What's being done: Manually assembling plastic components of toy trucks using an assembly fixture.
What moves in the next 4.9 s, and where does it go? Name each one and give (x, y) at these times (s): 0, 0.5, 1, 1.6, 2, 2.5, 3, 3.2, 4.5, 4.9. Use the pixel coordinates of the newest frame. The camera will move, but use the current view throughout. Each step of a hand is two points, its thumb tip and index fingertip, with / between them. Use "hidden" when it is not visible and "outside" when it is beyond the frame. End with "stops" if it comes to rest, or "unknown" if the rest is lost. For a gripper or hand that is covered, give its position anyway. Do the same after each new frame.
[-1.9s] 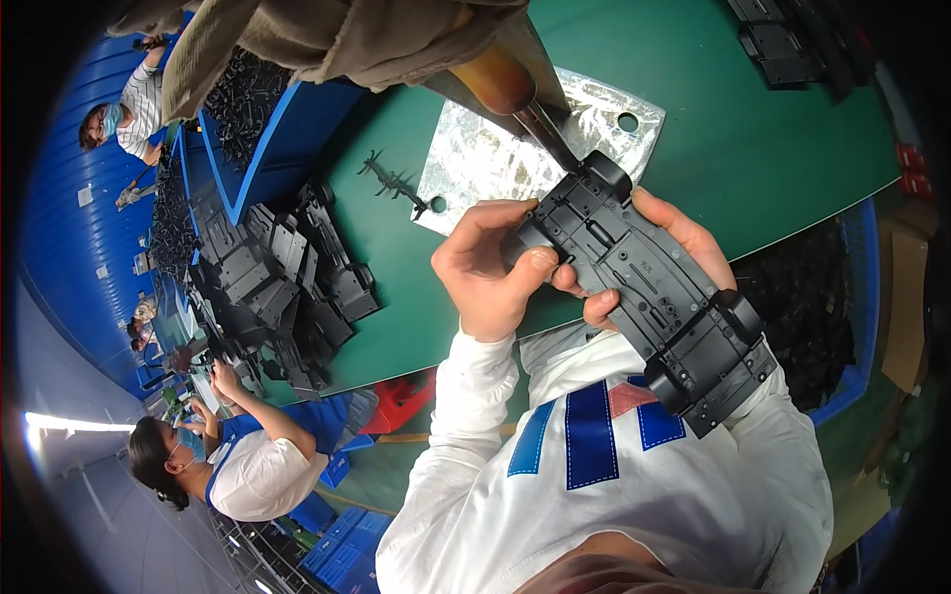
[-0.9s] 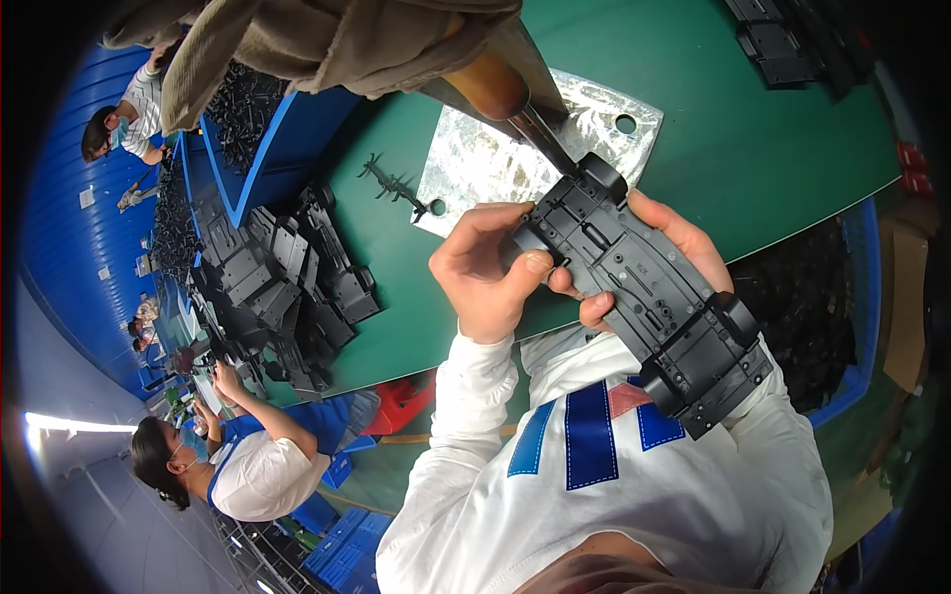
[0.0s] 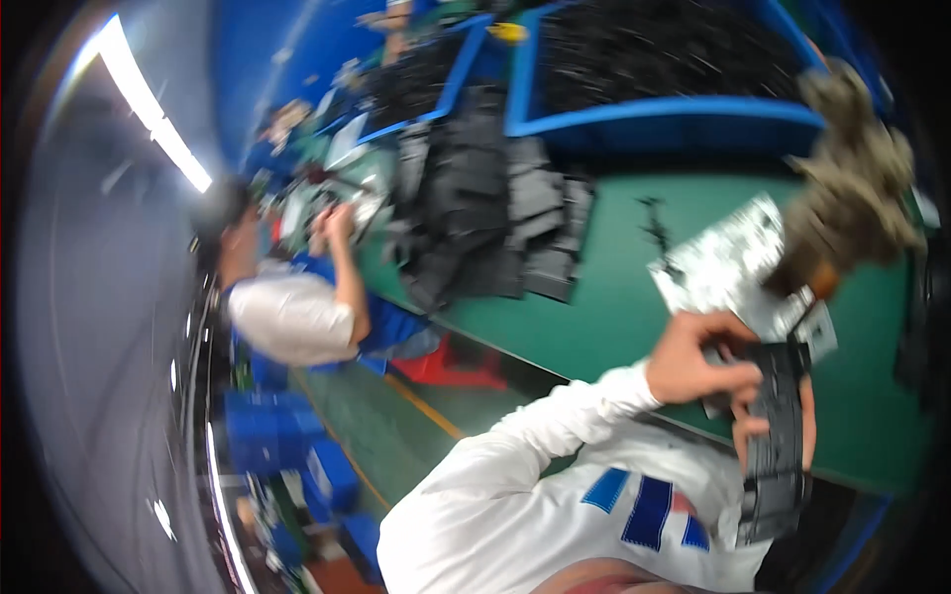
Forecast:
black toy truck chassis with wheel arches: (774, 434) (791, 409) (792, 422) (779, 419) (778, 429) stops
left hand: (745, 371)/(747, 339) (758, 363)/(759, 326) (760, 368)/(759, 334) (750, 353)/(753, 318) stops
right hand: (802, 369)/(764, 354) (822, 351)/(780, 337) (822, 362)/(784, 347) (818, 363)/(781, 339) stops

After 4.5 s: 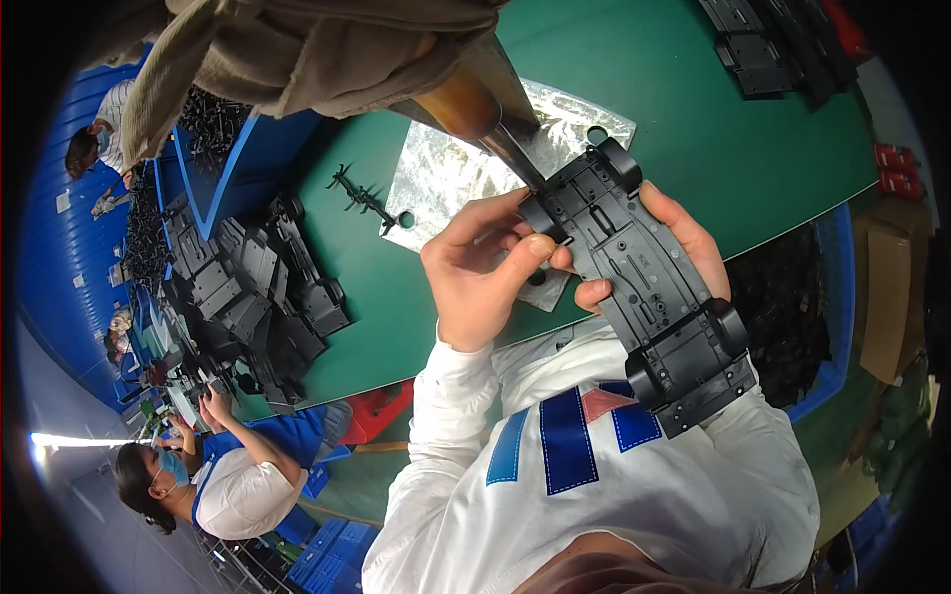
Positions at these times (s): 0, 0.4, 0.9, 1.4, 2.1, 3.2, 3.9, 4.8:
black toy truck chassis with wheel arches: (642, 276) (642, 276) (642, 278) (644, 274) (644, 275) (621, 301) (583, 276) (575, 267)
left hand: (545, 241)/(525, 197) (543, 237)/(524, 193) (547, 243)/(526, 198) (549, 240)/(528, 196) (549, 243)/(527, 199) (532, 271)/(513, 232) (500, 245)/(480, 212) (481, 232)/(464, 198)
right hand: (641, 181)/(569, 191) (641, 181)/(569, 191) (641, 182)/(572, 191) (647, 181)/(567, 201) (648, 182)/(567, 198) (622, 215)/(550, 235) (614, 223)/(539, 230) (601, 207)/(524, 221)

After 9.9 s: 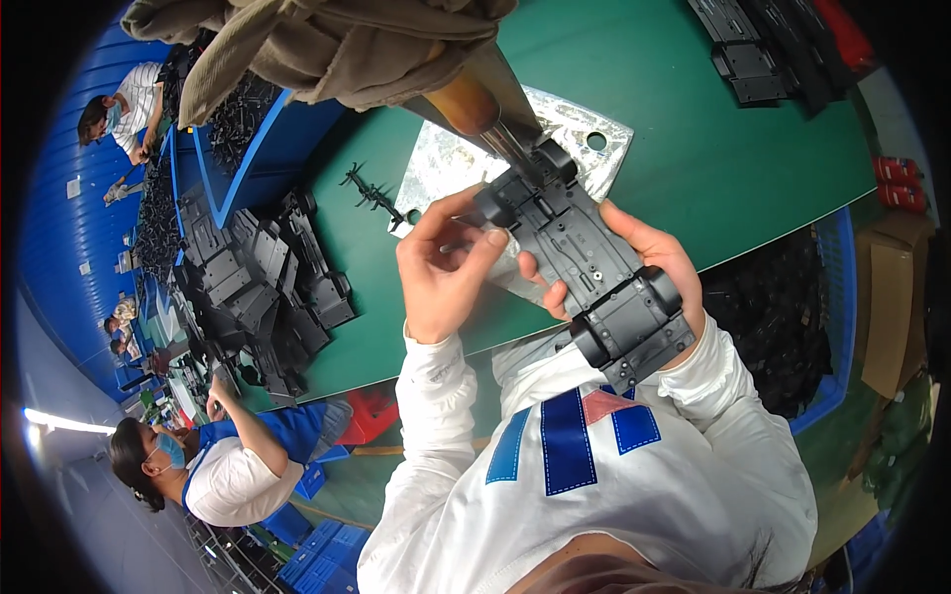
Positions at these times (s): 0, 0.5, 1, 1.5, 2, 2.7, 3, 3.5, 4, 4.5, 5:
black toy truck chassis with wheel arches: (582, 257) (612, 251) (605, 241) stops
left hand: (496, 235)/(480, 196) (527, 224)/(504, 180) (521, 212)/(503, 173) (523, 210)/(503, 170) stops
right hand: (606, 206)/(539, 209) (638, 198)/(565, 201) (633, 187)/(558, 193) stops

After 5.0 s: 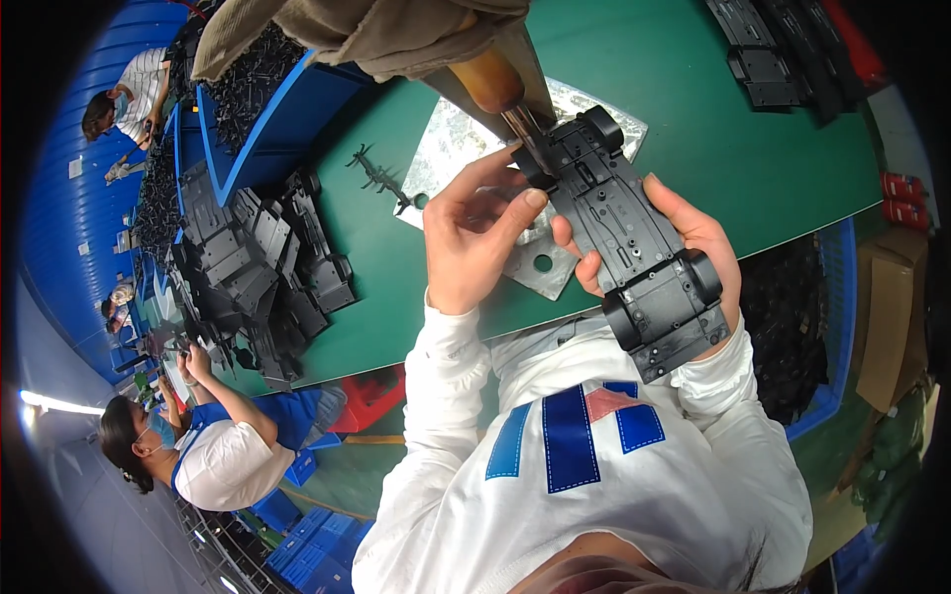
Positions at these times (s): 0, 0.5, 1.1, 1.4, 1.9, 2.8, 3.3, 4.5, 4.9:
black toy truck chassis with wheel arches: (623, 233) (622, 232) (624, 233) (623, 233) (622, 240) (520, 388) (477, 392) (765, 36) (777, 50)
flat black plastic chassis panel: hidden hidden hidden hidden hidden hidden hidden (185, 311) (224, 254)
left hand: (541, 199)/(515, 151) (541, 198)/(515, 150) (541, 201)/(516, 153) (541, 199)/(516, 152) (540, 205)/(518, 162) (550, 392)/(530, 301) (515, 398)/(495, 305) (167, 323)/(177, 308) (209, 264)/(215, 275)
right hand: (650, 178)/(574, 180) (649, 180)/(575, 182) (649, 179)/(573, 183) (651, 177)/(576, 182) (647, 189)/(578, 190) (548, 403)/(538, 323) (511, 417)/(498, 331) (787, 68)/(819, 51) (793, 92)/(814, 62)

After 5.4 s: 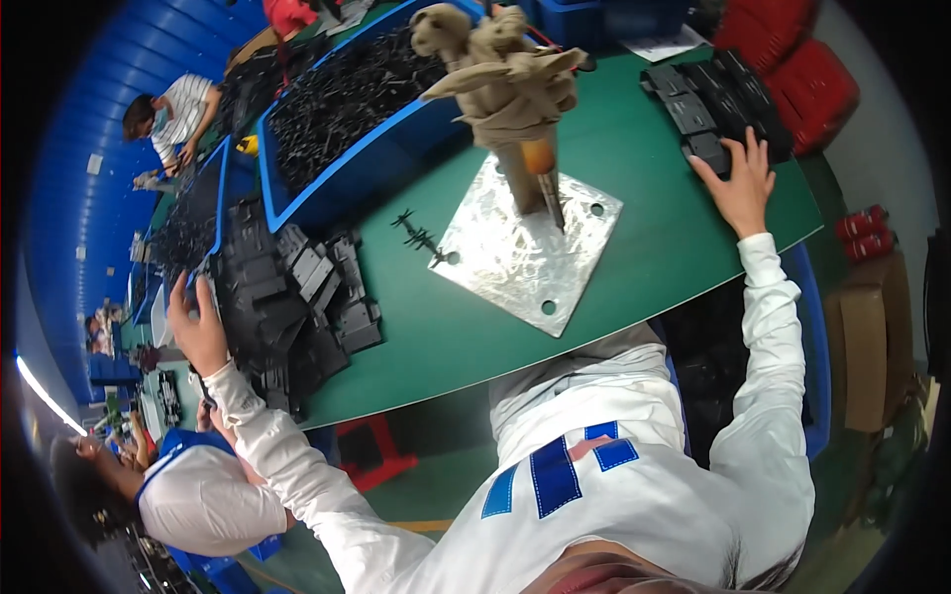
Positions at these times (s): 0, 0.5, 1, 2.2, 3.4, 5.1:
black toy truck chassis with wheel arches: (688, 116) (688, 116) (680, 96) (625, 334) (557, 349) (531, 365)
small black plastic axle piece: hidden hidden hidden (431, 307) (449, 339) (506, 341)
left hand: (200, 279)/(185, 272) (367, 125)/(366, 107) (361, 106)/(369, 96) (424, 316)/(419, 299) (435, 345)/(443, 330) (497, 355)/(498, 340)
right hand: (696, 160)/(728, 137) (679, 136)/(695, 104) (690, 120)/(696, 92) (648, 329)/(636, 320) (561, 353)/(560, 283) (540, 378)/(529, 308)

